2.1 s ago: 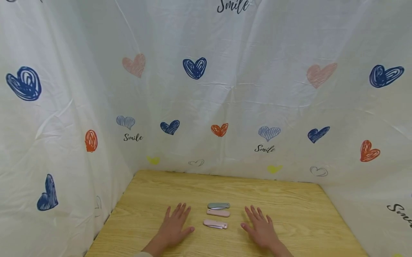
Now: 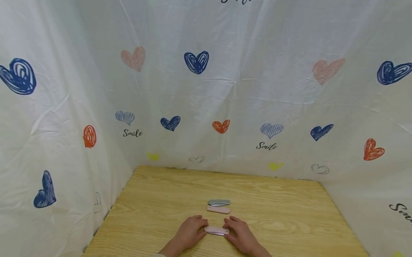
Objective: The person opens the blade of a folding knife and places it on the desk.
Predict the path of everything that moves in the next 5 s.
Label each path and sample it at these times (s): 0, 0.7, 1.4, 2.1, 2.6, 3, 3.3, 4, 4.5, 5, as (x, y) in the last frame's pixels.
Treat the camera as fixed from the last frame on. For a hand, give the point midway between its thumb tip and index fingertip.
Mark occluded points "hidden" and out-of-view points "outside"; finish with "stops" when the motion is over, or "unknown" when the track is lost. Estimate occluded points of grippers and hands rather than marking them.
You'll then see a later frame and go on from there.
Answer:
left hand: (206, 234) (208, 238) (212, 227) (209, 227) (208, 217) (209, 217) (213, 222) (212, 226) (212, 230) (201, 222)
right hand: (222, 235) (220, 239) (221, 231) (220, 228) (219, 233) (217, 233) (218, 228) (220, 227) (217, 228) (231, 225)

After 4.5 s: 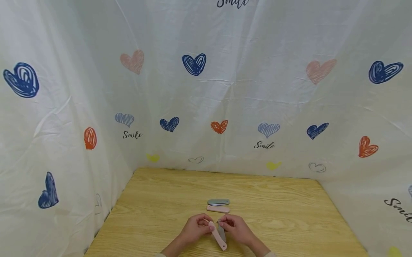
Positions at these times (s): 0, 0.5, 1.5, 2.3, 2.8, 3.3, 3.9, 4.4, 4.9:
pink folding knife: (218, 236) (216, 230) (217, 218) stops
left hand: (212, 228) (201, 221) (199, 218) (197, 218) (198, 206) (202, 208) stops
right hand: (217, 226) (230, 224) (239, 220) (238, 223) (234, 208) (232, 209) (231, 208) (229, 207) (225, 207)

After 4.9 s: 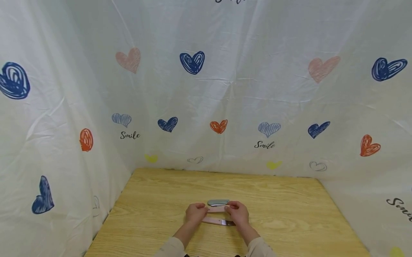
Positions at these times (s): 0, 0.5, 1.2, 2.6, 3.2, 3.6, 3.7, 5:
pink folding knife: (216, 209) (216, 205) (217, 205) (220, 203) (220, 217) (221, 215) stops
left hand: (205, 210) (208, 206) (213, 210) (217, 208) (214, 205) (213, 207) (213, 207) (203, 207)
right hand: (225, 208) (222, 203) (225, 203) (224, 200) (217, 204) (218, 203) (219, 203) (231, 204)

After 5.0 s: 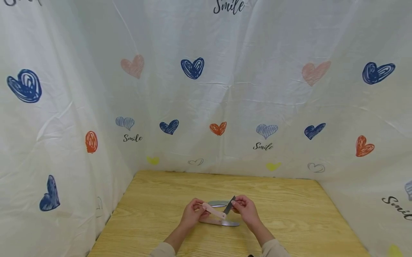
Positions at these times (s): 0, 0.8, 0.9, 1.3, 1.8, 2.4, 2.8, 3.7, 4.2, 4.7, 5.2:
pink folding knife: (220, 213) (218, 202) (217, 202) (220, 209) (219, 213) stops
grey-green folding knife: (218, 203) (218, 203) (218, 203) (218, 203) (218, 203) (218, 203) (218, 203) (218, 203) (216, 198) (215, 195) (216, 195)
left hand: (204, 207) (199, 204) (198, 203) (201, 208) (199, 211) (199, 213) (199, 213) (201, 202) (205, 204) (205, 200) (207, 198)
right hand: (231, 205) (235, 204) (236, 203) (240, 211) (238, 215) (237, 216) (237, 216) (229, 203) (227, 204) (226, 200) (221, 201)

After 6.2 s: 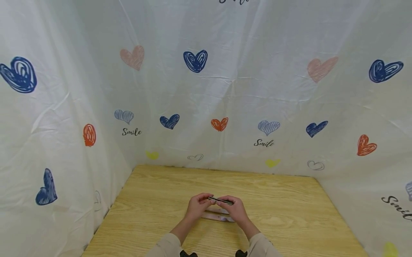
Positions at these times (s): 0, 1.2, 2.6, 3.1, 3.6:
left hand: (211, 201) (212, 207) (199, 198) (200, 199) (200, 202)
right hand: (215, 203) (217, 203) (239, 199) (240, 203) (238, 205)

